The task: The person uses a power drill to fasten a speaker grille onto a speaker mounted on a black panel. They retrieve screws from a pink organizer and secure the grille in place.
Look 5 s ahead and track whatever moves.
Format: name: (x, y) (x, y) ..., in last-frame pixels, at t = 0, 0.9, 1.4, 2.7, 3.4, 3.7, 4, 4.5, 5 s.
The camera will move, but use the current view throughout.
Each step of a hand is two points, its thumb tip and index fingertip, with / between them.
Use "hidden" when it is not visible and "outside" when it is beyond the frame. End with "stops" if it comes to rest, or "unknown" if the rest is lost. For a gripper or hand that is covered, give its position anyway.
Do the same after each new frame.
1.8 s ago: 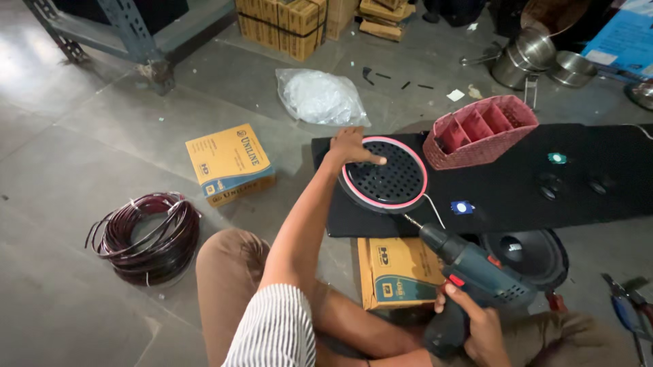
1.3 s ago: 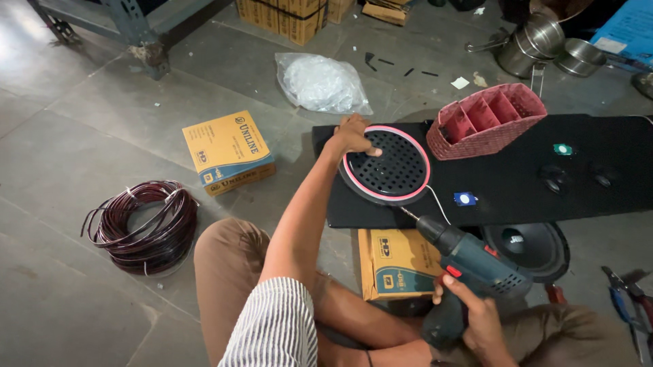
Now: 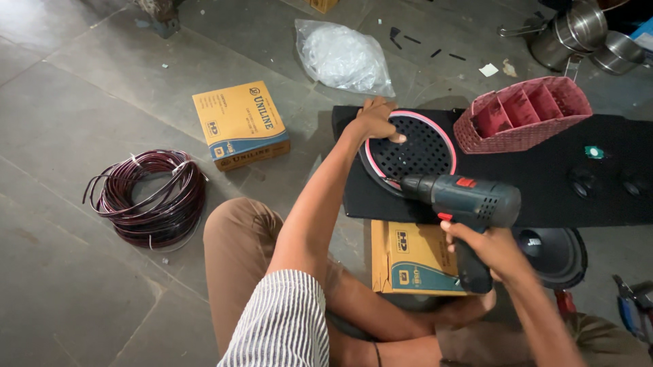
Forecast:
cordless power drill: (469, 204) (444, 127) (431, 117) (434, 110) (433, 116) stops
left hand: (399, 141)/(396, 104) (401, 141)/(376, 96) (384, 134)/(330, 102) stops
right hand: (446, 227)/(448, 220) (453, 161)/(451, 159) (453, 152)/(448, 152) (457, 152)/(451, 148) (456, 154)/(458, 151) (456, 155)/(457, 149) (459, 153)/(459, 147) (454, 155)/(451, 147) (452, 156)/(450, 151)

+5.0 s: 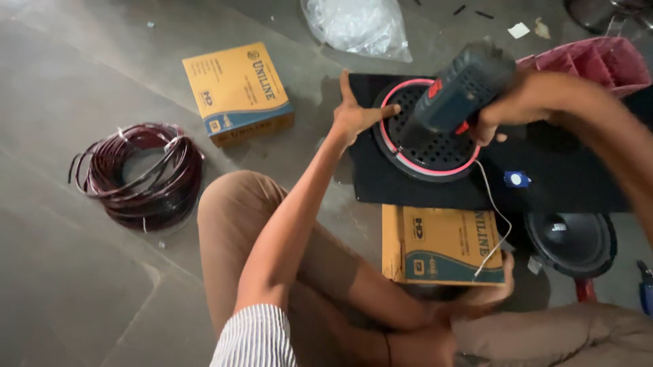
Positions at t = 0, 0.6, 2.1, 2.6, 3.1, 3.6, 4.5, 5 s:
cordless power drill: (459, 92) (470, 94) (504, 118) (622, 200) (612, 194) (572, 194) stops
pink woven organizer: (590, 62) (590, 62) (590, 62) (590, 62) (590, 62) (581, 99) (615, 109) (612, 114)
left hand: (399, 113)/(338, 72) (397, 111)/(337, 73) (402, 151)/(399, 138) (408, 161)/(399, 157) (513, 171)/(522, 162) (502, 94)/(481, 99) (499, 119)/(509, 87) (491, 123)/(501, 91)
right hand: (479, 139)/(476, 132) (473, 134)/(460, 101) (501, 166)/(491, 118) (579, 220)/(598, 191) (593, 179)/(619, 162) (572, 173)/(603, 134) (631, 132)/outside (632, 134)/outside

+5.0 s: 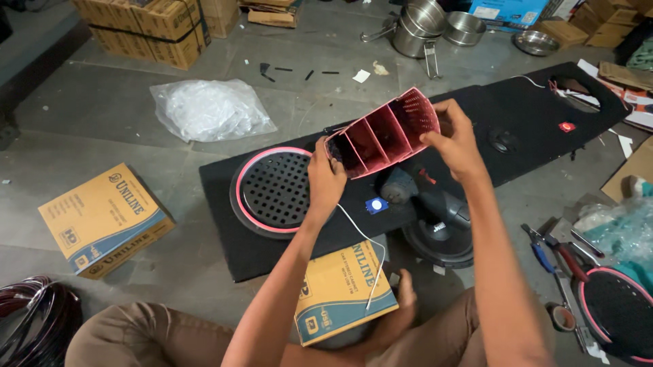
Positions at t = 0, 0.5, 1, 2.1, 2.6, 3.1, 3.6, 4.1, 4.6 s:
pink woven organizer: (383, 135) (383, 135) (387, 140) (394, 135) (390, 135) (389, 135) (390, 136) (395, 147) (393, 148)
left hand: (333, 162)/(326, 135) (334, 162)/(326, 136) (332, 163)/(328, 137) (347, 176)/(363, 168) (354, 167)/(352, 166) (356, 166)/(354, 165) (358, 167)/(356, 167) (360, 173)/(358, 174) (362, 174)/(360, 173)
right hand: (424, 137)/(428, 116) (424, 134)/(428, 117) (425, 139)/(431, 121) (433, 124)/(438, 112) (428, 124)/(432, 110) (429, 125)/(433, 114) (427, 123)/(432, 112) (441, 121)/(450, 104) (394, 156)/(396, 143)

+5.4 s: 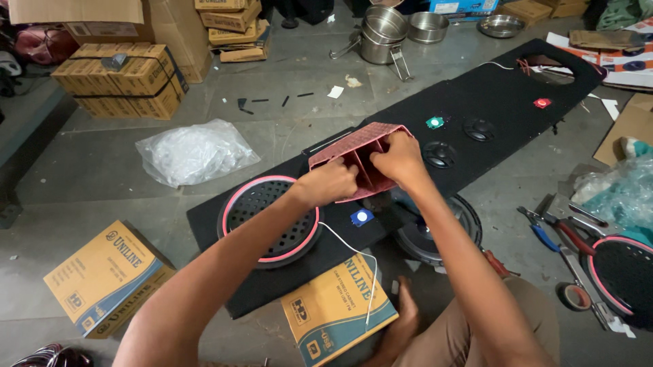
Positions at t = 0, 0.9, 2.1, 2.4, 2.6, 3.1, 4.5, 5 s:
cordless power drill: (405, 200) (405, 200) (405, 200) (405, 200) (405, 200) (376, 215) (328, 335) (298, 299)
pink woven organizer: (362, 160) (362, 153) (333, 137) stops
small dark screw: hidden (382, 137) (343, 192) (338, 200) stops
small dark screw: hidden hidden hidden (285, 207) hidden hidden (273, 277) (250, 273)
left hand: (339, 187)/(336, 185) (335, 181)/(338, 177) (313, 179)/(317, 169) (298, 207)/(303, 204) (290, 215)/(294, 211) (284, 222)/(291, 216) (261, 276)/(277, 263) (274, 285)/(270, 253)
right hand: (376, 155)/(379, 145) (394, 142)/(390, 135) (356, 189)/(348, 185) (362, 182)/(357, 172) (395, 221)/(383, 165) (382, 233)/(400, 197) (328, 351)/(337, 325) (307, 314)/(312, 288)

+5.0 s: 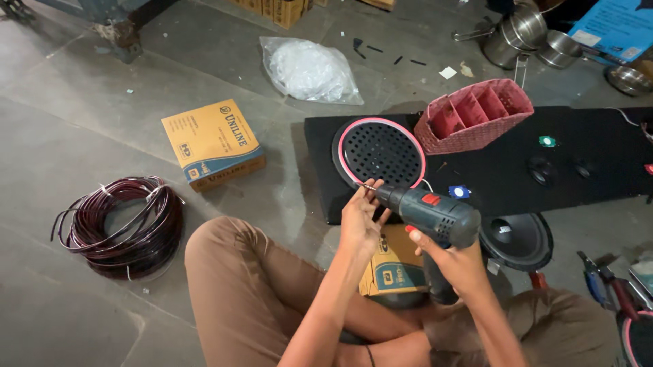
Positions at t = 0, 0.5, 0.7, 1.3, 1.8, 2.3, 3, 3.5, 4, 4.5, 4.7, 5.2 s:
cordless power drill: (434, 214) (431, 197) (431, 174) (402, 124) (395, 118) (397, 122) (389, 116) (388, 115) (393, 115) (394, 124) (393, 120) (391, 119)
small dark screw: (361, 185) (358, 183) (359, 181) hidden hidden hidden hidden hidden (350, 174) stops
left hand: (371, 205)/(372, 179) (366, 200)/(369, 179) (368, 201)/(372, 177) (374, 137)/(368, 111) (371, 133)/(368, 116) (378, 133)/(371, 113) (366, 118)/(367, 113) (373, 121)/(366, 113) stops
right hand: (412, 235)/(420, 218) (410, 221)/(417, 203) (413, 198)/(417, 177) (415, 162)/(419, 160) (414, 160)/(418, 159) (416, 163)/(420, 163) (409, 155)/(410, 153) (407, 155)/(402, 152) (412, 159)/(419, 158) (417, 163)/(420, 163) (415, 162)/(416, 161) (414, 161)/(415, 162)

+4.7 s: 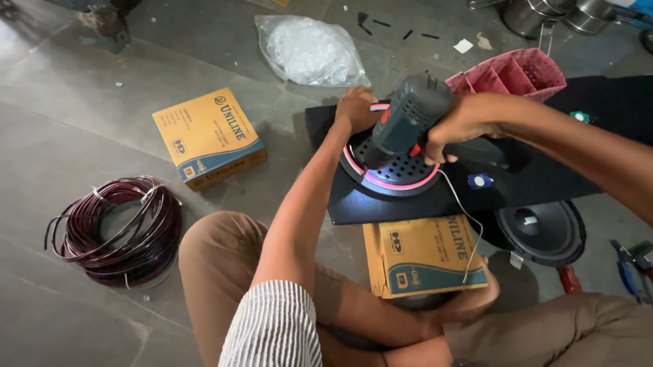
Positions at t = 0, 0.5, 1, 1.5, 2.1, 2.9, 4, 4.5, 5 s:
cordless power drill: (411, 117) (409, 116) (414, 117) (410, 110) (418, 120) (425, 115) (430, 124) (435, 125) (427, 134)
left hand: (385, 109)/(375, 104) (384, 111)/(374, 103) (390, 113)/(373, 107) (351, 101)/(338, 98) (382, 193)/(376, 192) (382, 191)/(375, 189) stops
right hand: (434, 163)/(435, 161) (433, 162)/(434, 162) (430, 162)/(431, 157) (429, 156)/(417, 149) (437, 163)/(427, 160) (439, 159)/(433, 158) (438, 170)/(433, 164) (439, 172)/(435, 169) (439, 183)/(437, 180)

